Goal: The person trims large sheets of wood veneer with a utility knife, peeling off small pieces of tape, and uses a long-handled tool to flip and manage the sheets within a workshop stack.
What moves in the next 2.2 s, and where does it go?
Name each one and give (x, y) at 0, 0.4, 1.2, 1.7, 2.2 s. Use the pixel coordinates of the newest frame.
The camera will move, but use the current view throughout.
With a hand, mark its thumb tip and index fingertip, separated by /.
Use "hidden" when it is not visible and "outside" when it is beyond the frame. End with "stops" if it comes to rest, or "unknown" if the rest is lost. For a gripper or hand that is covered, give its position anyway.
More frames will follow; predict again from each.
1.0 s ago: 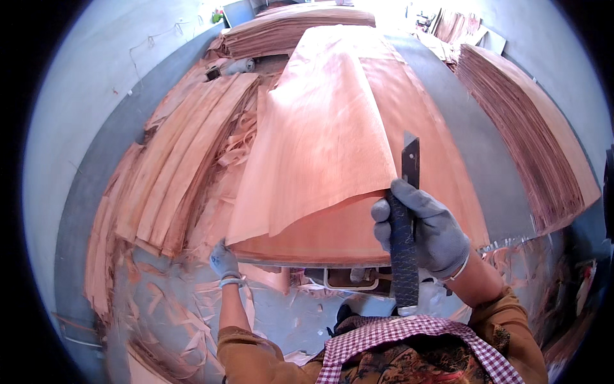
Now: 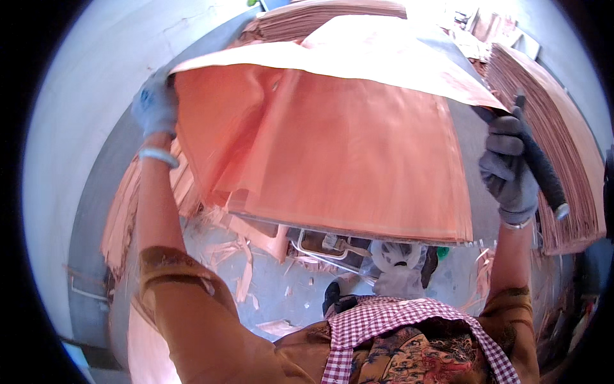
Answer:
large wood veneer sheet: (341, 56) (443, 49) (377, 143) (370, 145) (398, 149)
utility knife with dark wrapped handle: (537, 161) (567, 193) (508, 244) (504, 245) (534, 230)
left hand: (165, 79)/(167, 72) (282, 67)/(285, 61) (346, 269)/(342, 266) (268, 268)/(277, 269) (294, 253)/(295, 249)
right hand: (520, 115)/(504, 113) (560, 167)/(549, 168) (507, 226)/(501, 233) (499, 229)/(497, 227) (525, 220)/(527, 223)

